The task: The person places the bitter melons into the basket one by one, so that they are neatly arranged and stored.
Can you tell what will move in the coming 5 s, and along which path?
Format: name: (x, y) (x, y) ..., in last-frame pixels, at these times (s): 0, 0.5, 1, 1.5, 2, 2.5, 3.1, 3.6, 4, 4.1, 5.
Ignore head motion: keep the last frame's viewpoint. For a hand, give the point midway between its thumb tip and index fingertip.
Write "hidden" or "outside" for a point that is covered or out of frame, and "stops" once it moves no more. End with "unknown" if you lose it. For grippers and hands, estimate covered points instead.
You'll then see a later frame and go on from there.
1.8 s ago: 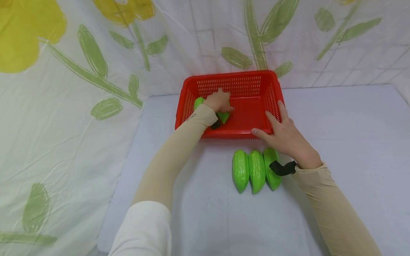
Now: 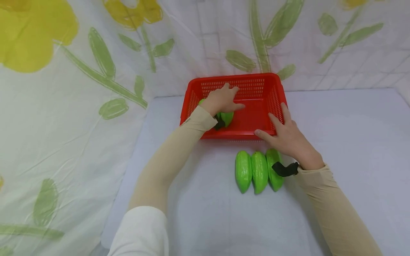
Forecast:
green bitter melon: (243, 171) (243, 171) (243, 171) (243, 171) (243, 171) (243, 171) (245, 171) (244, 169) (247, 167) (247, 166) (252, 152)
left hand: (239, 97) (242, 103) (245, 116) (251, 138) (253, 159) (252, 166) (251, 169) (250, 168) (253, 166) (254, 166) (261, 151)

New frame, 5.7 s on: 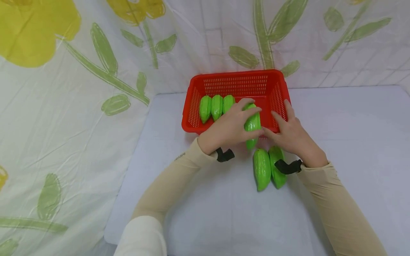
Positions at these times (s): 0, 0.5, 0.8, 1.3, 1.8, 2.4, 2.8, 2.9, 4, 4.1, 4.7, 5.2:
green bitter melon: (252, 125) (251, 111) (252, 105) (252, 101) (251, 102) (248, 105) (246, 107) stops
left hand: (260, 122) (257, 106) (257, 100) (256, 96) (255, 97) (251, 102) (250, 103) (249, 103) (249, 103) (249, 103) (254, 97) (259, 97)

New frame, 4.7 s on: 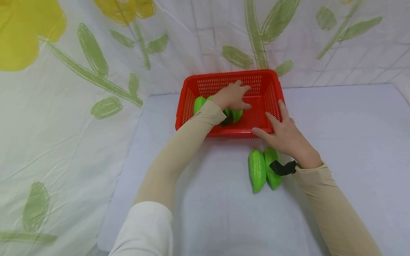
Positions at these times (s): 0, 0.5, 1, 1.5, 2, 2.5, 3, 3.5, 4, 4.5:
green bitter melon: (258, 171) (258, 171) (258, 171) (258, 171) (258, 171) (258, 169) (260, 169) (256, 169) (242, 169) (238, 150)
left hand: (249, 98) (253, 98) (257, 115) (259, 144) (259, 168) (263, 172) (265, 172) (261, 172) (248, 173) (244, 153)

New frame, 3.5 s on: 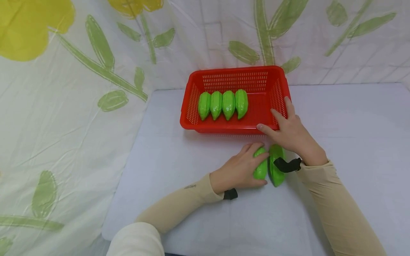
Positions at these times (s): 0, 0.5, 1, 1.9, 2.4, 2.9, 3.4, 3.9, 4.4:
green bitter melon: (260, 166) (246, 166) (242, 146) (246, 101) (251, 94) (257, 94) (257, 99) (255, 104) (256, 105)
left hand: (265, 169) (252, 170) (249, 150) (252, 100) (257, 90) (262, 89) (262, 94) (262, 103) (262, 102)

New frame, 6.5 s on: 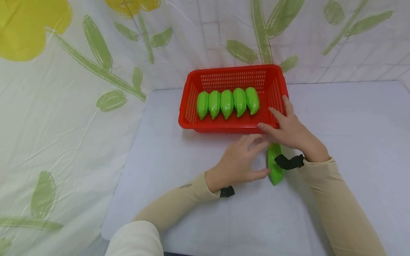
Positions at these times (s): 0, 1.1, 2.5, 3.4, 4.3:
green bitter melon: (275, 164) (278, 163) (260, 145) (264, 95) (266, 85)
left hand: (268, 158) (286, 162) (268, 150) (271, 91) (273, 79)
right hand: (263, 117) (272, 114) stops

